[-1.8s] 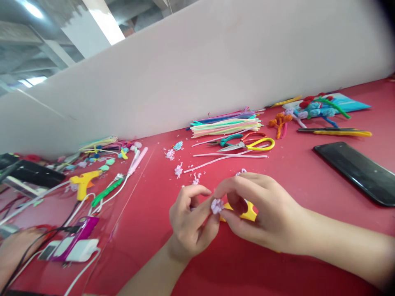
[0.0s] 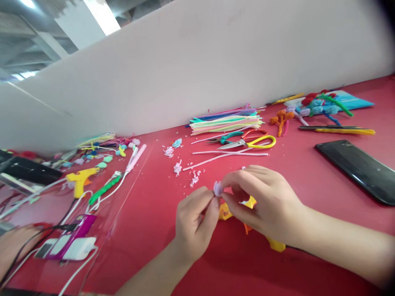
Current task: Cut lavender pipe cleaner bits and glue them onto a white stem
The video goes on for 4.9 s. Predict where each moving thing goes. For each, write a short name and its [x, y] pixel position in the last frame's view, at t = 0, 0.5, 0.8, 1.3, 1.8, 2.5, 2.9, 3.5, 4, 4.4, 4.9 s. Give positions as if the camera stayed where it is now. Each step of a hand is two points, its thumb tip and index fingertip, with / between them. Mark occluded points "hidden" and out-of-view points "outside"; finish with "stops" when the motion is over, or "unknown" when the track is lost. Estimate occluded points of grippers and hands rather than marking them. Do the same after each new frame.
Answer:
lavender pipe cleaner flower on a pale stem: [217, 189] [209, 186] [213, 194] [218, 204] [218, 203] [220, 205] [221, 202] [221, 202] [220, 199] [211, 183] [203, 184]
left hand: [214, 202]/[214, 218] [207, 192]/[218, 187] [212, 200]/[226, 190] [218, 211]/[223, 190] [218, 209]/[227, 197] [219, 208]/[228, 202] [221, 208]/[229, 196] [220, 206]/[229, 199] [220, 205]/[226, 198] [215, 192]/[219, 191] [197, 174]/[199, 176]
right hand: [230, 192]/[225, 192] [229, 191]/[220, 182] [216, 208]/[210, 206] [222, 202]/[217, 209] [220, 205]/[224, 215] [221, 201]/[223, 210] [223, 200]/[222, 210] [224, 206]/[225, 216] [222, 204]/[221, 211] [217, 198]/[217, 211] [219, 206]/[216, 198]

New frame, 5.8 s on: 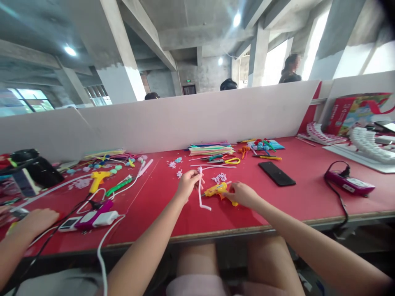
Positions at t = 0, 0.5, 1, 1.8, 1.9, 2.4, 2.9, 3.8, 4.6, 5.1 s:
lavender pipe cleaner flower on a pale stem: [200, 187] [196, 193] [214, 185] [213, 187] [213, 186] [230, 186] [225, 185] [227, 183] [221, 187] [211, 185]
yellow hot glue gun: [220, 190] [225, 175] [231, 160] [232, 173] [231, 173] [221, 169] [219, 168] [223, 167] [229, 166] [234, 170]
left hand: [203, 174]/[202, 176] [198, 179]/[198, 182] [213, 173]/[213, 176] [211, 176]/[211, 179] [210, 176]/[210, 178] [231, 187]/[233, 187] [226, 185]/[226, 186] [227, 184]/[227, 184] [224, 181]/[225, 186] [213, 175]/[215, 179]
right hand: [225, 190]/[230, 191] [228, 180]/[231, 180] [228, 167]/[227, 169] [229, 180]/[228, 184] [228, 179]/[228, 183] unknown

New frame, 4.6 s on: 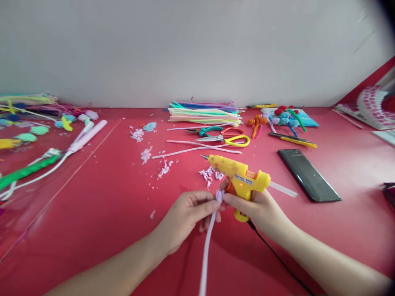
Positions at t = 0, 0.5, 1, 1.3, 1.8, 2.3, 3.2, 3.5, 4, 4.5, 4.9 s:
lavender pipe cleaner flower on a pale stem: [214, 215] [191, 208] [192, 210] [192, 211] [191, 210] [191, 210] [178, 201] [177, 204] [183, 206] [188, 207] [195, 211]
yellow hot glue gun: [242, 178] [257, 195] [253, 195] [253, 196] [255, 196] [254, 196] [238, 198] [202, 228] [203, 240] stops
left hand: [220, 202]/[223, 212] [200, 183]/[202, 191] [200, 182]/[201, 190] [200, 182]/[201, 191] [199, 182]/[202, 190] [200, 182]/[202, 191] [185, 171]/[188, 177] [184, 173]/[188, 179] [193, 178]/[195, 186] [197, 181]/[200, 189] [203, 188]/[209, 193]
right hand: [226, 195]/[224, 193] [240, 205]/[236, 202] [237, 204]/[231, 203] [237, 205]/[231, 201] [236, 205]/[235, 209] [235, 205]/[237, 211] [231, 212]/[232, 211] [210, 242]/[208, 223] [224, 178]/[225, 181] [222, 181]/[221, 183] [222, 192]/[217, 194]

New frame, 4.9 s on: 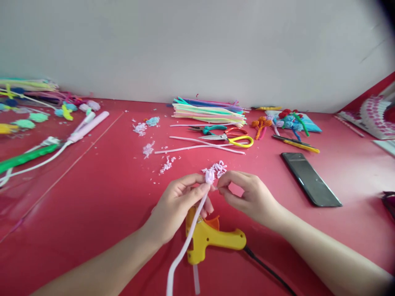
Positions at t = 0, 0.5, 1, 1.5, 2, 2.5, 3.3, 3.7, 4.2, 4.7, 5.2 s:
lavender pipe cleaner flower on a pale stem: [199, 209] [202, 210] [201, 212] [199, 219] [215, 198] [214, 194] stops
small lavender pipe cleaner bit: [215, 188] [216, 192] [218, 192] [224, 191] [220, 193] [218, 192] [219, 191] [217, 191] stops
left hand: [209, 186]/[213, 191] [210, 189]/[216, 195] [210, 189]/[215, 199] [214, 195]/[213, 208] [219, 200]/[215, 211] [216, 198]/[216, 207] [218, 199]/[215, 208] stops
right hand: [226, 191]/[222, 193] [221, 193]/[219, 187] [222, 190]/[222, 190] [232, 185]/[231, 190] [229, 193]/[228, 194] [223, 200]/[222, 191] [226, 199]/[225, 191] [226, 198]/[223, 191] [224, 199]/[222, 193] [226, 198]/[224, 192] [226, 199]/[221, 190]

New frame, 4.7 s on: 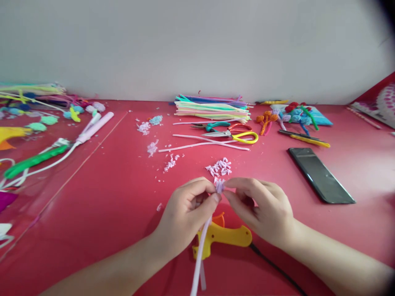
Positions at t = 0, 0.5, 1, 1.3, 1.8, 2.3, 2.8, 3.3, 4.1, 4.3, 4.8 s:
lavender pipe cleaner flower on a pale stem: [218, 189] [217, 188] [185, 183] [192, 186] [206, 161] [195, 194] [199, 197] [200, 198] [200, 197] [200, 196] [202, 162]
yellow hot glue gun: [210, 235] [210, 235] [209, 232] [219, 204] [266, 166] [264, 195] [264, 195] [263, 197] [261, 198] stops
left hand: [222, 195]/[217, 206] [222, 196]/[218, 207] [193, 157]/[196, 161] [203, 155]/[202, 157] [209, 165]/[208, 171] [206, 169]/[209, 179] [208, 171]/[213, 180] [208, 171]/[213, 179] [208, 171]/[213, 179] [208, 171]/[212, 179] [203, 170]/[205, 182]
right hand: [231, 195]/[228, 189] [230, 195]/[225, 187] [217, 252]/[213, 220] [233, 212]/[224, 204] [256, 183]/[250, 179] [244, 204]/[243, 201] [244, 204]/[247, 205] [241, 204]/[245, 205] stops

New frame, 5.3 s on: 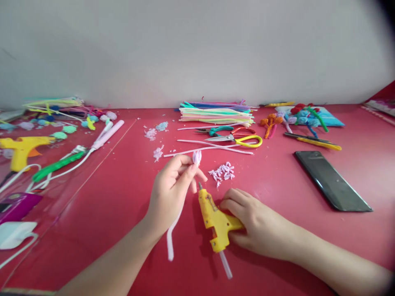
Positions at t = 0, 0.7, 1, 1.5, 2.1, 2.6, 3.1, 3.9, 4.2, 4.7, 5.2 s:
lavender pipe cleaner flower on a pale stem: [196, 160] [199, 204] [201, 209] [227, 192] [232, 197] [230, 194] [231, 195] [231, 195] [231, 195] [231, 195] [210, 213]
small lavender pipe cleaner bit: hidden [232, 175] [234, 181] [237, 196] [237, 197] [235, 195] [234, 194] [234, 194] [234, 194] [234, 194] hidden
left hand: [197, 166]/[198, 168] [215, 181]/[214, 186] [218, 187]/[216, 193] [228, 197]/[224, 204] [230, 201]/[229, 209] [231, 201]/[227, 208] [233, 201]/[227, 209] [232, 201]/[229, 208] [232, 202]/[228, 209] [232, 201]/[229, 210] [224, 193]/[225, 195]
right hand: [233, 231]/[220, 215] [234, 176]/[232, 177] [239, 182]/[239, 182] [247, 197]/[239, 180] [247, 200]/[238, 183] [243, 198]/[244, 193] [244, 199]/[240, 197] [244, 199]/[240, 197] [245, 201]/[239, 198] [245, 200]/[240, 198] [249, 198]/[245, 192]

